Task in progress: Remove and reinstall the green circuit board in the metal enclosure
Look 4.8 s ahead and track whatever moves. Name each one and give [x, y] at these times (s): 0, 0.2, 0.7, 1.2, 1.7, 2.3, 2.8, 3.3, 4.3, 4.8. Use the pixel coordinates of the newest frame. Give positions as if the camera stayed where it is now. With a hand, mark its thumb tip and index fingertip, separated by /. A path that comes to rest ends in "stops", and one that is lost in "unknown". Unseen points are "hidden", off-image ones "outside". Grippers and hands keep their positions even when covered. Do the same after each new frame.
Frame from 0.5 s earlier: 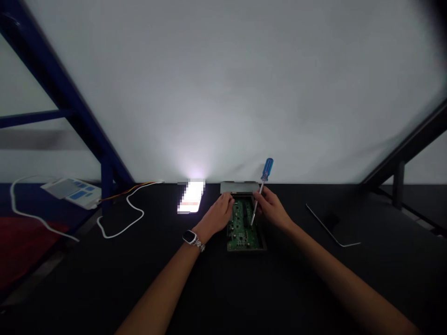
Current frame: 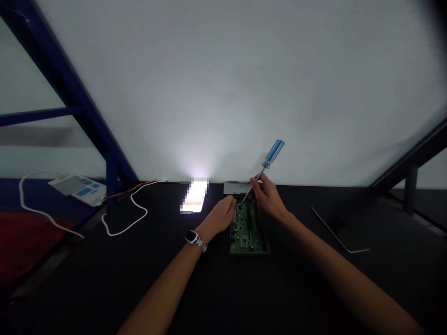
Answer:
blue-handled screwdriver: [265, 165] [269, 166] [270, 168] [270, 168] [277, 163] [266, 165] [245, 166] [246, 168] [246, 167] [242, 166]
left hand: [236, 200]/[234, 209] [236, 201]/[234, 210] [236, 201]/[235, 210] [239, 207]/[239, 208] [239, 198]/[241, 197] [241, 196]/[243, 197] [242, 194]/[244, 193] [241, 195]/[243, 194] [244, 192]/[241, 191] [240, 192]/[243, 191]
right hand: [251, 180]/[252, 184] [253, 180]/[253, 184] [254, 181]/[253, 186] [253, 181]/[253, 186] [261, 175]/[263, 184] [253, 176]/[255, 183] [237, 179]/[241, 184] [237, 180]/[241, 186] [239, 180]/[247, 184] [241, 181]/[237, 177]

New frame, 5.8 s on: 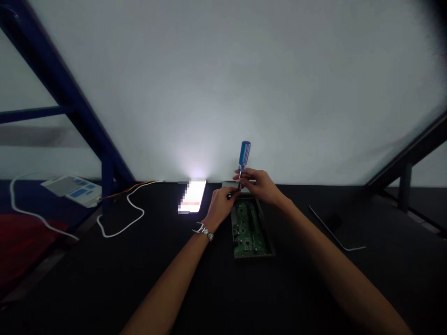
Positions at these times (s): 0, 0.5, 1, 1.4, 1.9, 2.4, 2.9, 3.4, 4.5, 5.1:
blue-handled screwdriver: [242, 167] [241, 168] [243, 167] [244, 169] [245, 168] [245, 167] [245, 168] [248, 170] stops
left hand: [240, 192]/[242, 191] [241, 191]/[239, 191] [241, 192]/[244, 190] [246, 192]/[243, 192] [243, 192]/[244, 192] [234, 199]/[239, 199] [233, 198]/[238, 200] [265, 220]/[266, 217] [273, 239]/[270, 233] [274, 238]/[269, 233]
right hand: [240, 180]/[234, 177] [237, 179]/[244, 181] [240, 181]/[234, 176] [237, 179]/[244, 183] [241, 172]/[241, 171] [239, 173]/[246, 173] [238, 173]/[250, 171] [239, 178]/[243, 177] [241, 174]/[235, 186] [242, 172]/[236, 185]

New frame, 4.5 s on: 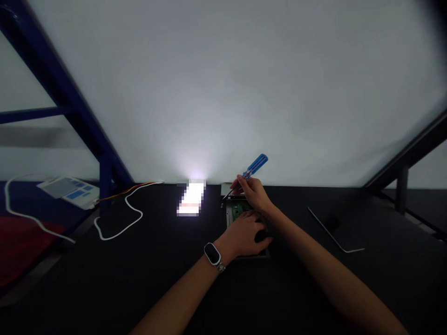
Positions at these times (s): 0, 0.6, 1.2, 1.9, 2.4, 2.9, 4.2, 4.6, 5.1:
blue-handled screwdriver: [247, 174] [250, 173] [279, 181] [286, 184] [284, 184] [285, 171] [261, 167] stops
left hand: [273, 241]/[269, 235] [273, 241]/[268, 235] [246, 215]/[243, 211] [240, 215]/[241, 215] [241, 214]/[242, 215] [250, 205]/[249, 201] [254, 194]/[254, 193] stops
right hand: [240, 175]/[234, 187] [241, 174]/[235, 186] [272, 180]/[260, 192] [278, 184]/[266, 193] [276, 184]/[264, 194] [274, 173]/[262, 188] [254, 172]/[253, 186] [252, 173]/[253, 187] [255, 183]/[250, 182]

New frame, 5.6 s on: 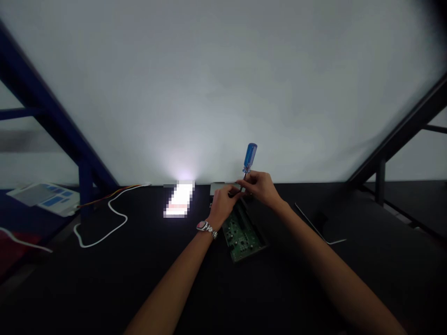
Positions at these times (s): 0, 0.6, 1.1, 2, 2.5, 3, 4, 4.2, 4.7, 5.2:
blue-handled screwdriver: [247, 168] [245, 168] [241, 168] [243, 169] [244, 170] [245, 169] [253, 169] [275, 173] [283, 180] [282, 181]
metal enclosure with green circuit board: [241, 230] [242, 229] [242, 229] [242, 230] [242, 230] [241, 230] [243, 235] [244, 241] [241, 238] [238, 236]
left hand: [244, 192]/[242, 194] [242, 194]/[241, 190] [241, 193]/[241, 193] [242, 194]/[243, 192] [242, 194]/[242, 193] [232, 199]/[233, 197] [229, 204]/[229, 208] [221, 211]/[226, 210] [244, 222]/[243, 211] [231, 221]/[233, 221]
right hand: [238, 181]/[248, 187] [239, 180]/[241, 183] [236, 181]/[237, 179] [239, 180]/[237, 180] [237, 178]/[243, 179] [241, 175]/[241, 172] [246, 177]/[243, 180] [265, 177]/[259, 182] [271, 184]/[268, 183] [271, 185]/[268, 186]

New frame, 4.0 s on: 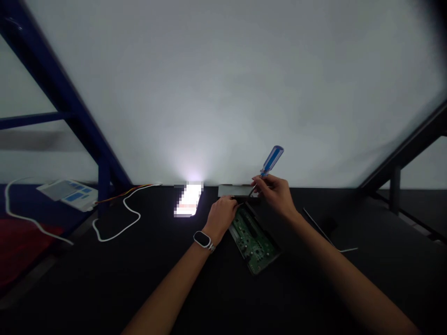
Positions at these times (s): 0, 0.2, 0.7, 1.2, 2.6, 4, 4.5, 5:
blue-handled screwdriver: [264, 172] [286, 176] [293, 183] [293, 184] [248, 176] [288, 186] [282, 184] [272, 184]
left hand: [239, 205]/[238, 209] [230, 212]/[235, 212] [253, 224]/[252, 213] [241, 223]/[243, 222] [255, 237]/[242, 242] [236, 209]/[238, 208] stops
right hand: [257, 179]/[253, 183] [276, 180]/[269, 185] [282, 187]/[278, 187] [282, 188]/[278, 189] [238, 180]/[236, 187] [272, 188]/[269, 192] [268, 187]/[264, 192] [260, 190]/[253, 199]

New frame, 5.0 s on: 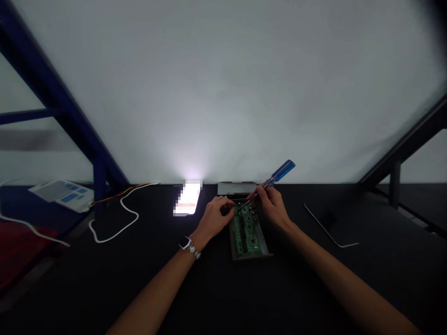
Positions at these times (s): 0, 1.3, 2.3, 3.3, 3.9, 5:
blue-handled screwdriver: [271, 181] [270, 169] [269, 169] [268, 168] [262, 165] [240, 167]
left hand: [233, 209]/[236, 207] [234, 207]/[235, 207] [234, 207]/[235, 206] [234, 207]/[235, 207] [236, 205]/[237, 204] [236, 197]/[236, 197]
right hand: [259, 187]/[253, 196] [258, 174]/[254, 183] [259, 173]/[255, 181] [257, 174]/[253, 183] [249, 172]/[247, 185] [231, 176]/[235, 186]

